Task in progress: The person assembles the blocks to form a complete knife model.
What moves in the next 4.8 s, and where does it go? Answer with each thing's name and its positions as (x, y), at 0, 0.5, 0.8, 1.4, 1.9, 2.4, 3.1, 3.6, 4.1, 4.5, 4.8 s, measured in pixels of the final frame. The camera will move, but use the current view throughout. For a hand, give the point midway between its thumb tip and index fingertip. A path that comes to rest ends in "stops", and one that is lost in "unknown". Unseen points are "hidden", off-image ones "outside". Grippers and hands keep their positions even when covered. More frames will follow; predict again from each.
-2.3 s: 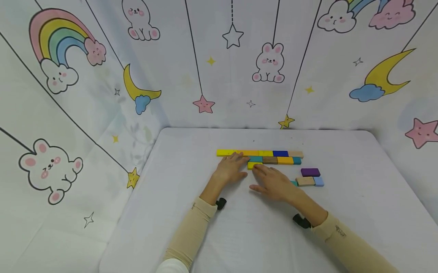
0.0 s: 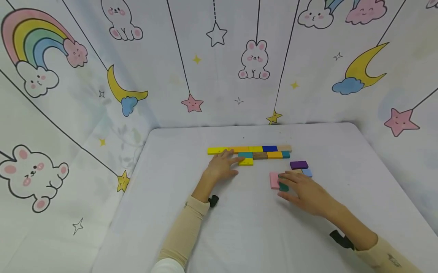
pink rectangular block: (274, 180) (274, 180) (272, 178) (267, 173) (264, 170) (262, 167) (261, 162) stops
right hand: (281, 188) (280, 191) (277, 189) (270, 186) (266, 182) (263, 179) (260, 174) stops

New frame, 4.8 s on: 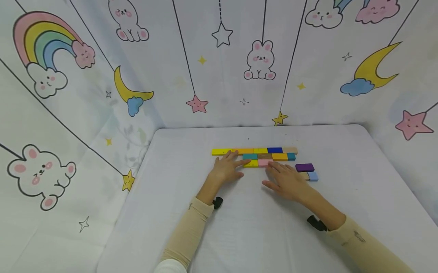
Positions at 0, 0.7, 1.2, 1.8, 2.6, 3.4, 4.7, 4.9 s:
teal rectangular block: (288, 185) (288, 185) (288, 185) (288, 185) (285, 179) (285, 171) (283, 166) (282, 165)
right hand: (267, 177) (284, 182) (290, 188) (292, 195) (289, 187) (286, 183) (280, 177) (279, 176)

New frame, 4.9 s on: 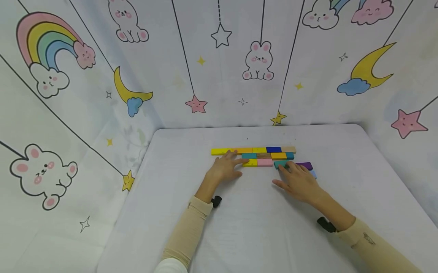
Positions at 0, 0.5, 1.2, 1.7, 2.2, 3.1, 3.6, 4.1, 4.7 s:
purple rectangular block: (304, 166) (304, 166) (304, 166) (304, 166) (304, 166) (303, 167) (300, 171) (294, 174) (286, 174)
right hand: (278, 175) (276, 173) (274, 173) (275, 172) (286, 171) (296, 177) (293, 181) (287, 184) (278, 185)

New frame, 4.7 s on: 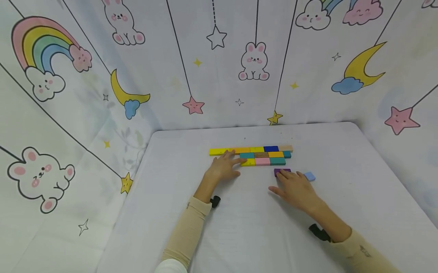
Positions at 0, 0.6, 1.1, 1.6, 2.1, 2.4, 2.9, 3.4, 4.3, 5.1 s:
purple rectangular block: (283, 173) (274, 173) (271, 173) (271, 173) (264, 173) (258, 173) (252, 172) (249, 171) stops
right hand: (276, 183) (267, 184) (263, 184) (263, 184) (257, 185) (252, 185) (246, 183) (243, 181) (241, 179) (243, 178)

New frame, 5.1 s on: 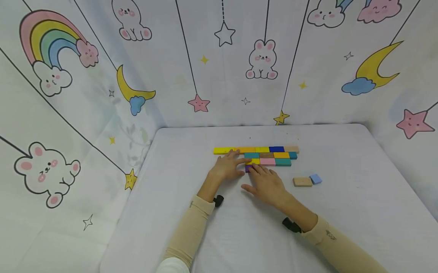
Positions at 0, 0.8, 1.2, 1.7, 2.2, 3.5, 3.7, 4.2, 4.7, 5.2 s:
natural wood rectangular block: (302, 181) hidden hidden (303, 182) (302, 182) (285, 176) (283, 175) (278, 174) (274, 173) (270, 169)
right hand: (248, 178) (276, 181) (291, 186) (298, 191) (297, 192) (280, 188) (278, 187) (274, 186) (270, 184) (266, 182)

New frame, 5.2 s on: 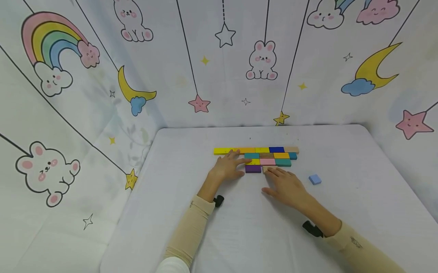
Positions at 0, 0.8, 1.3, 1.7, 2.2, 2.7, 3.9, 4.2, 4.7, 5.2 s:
small light blue square block: (315, 180) (315, 180) (315, 180) (315, 180) (315, 180) (315, 180) (314, 178) (311, 176) (300, 173) (291, 174)

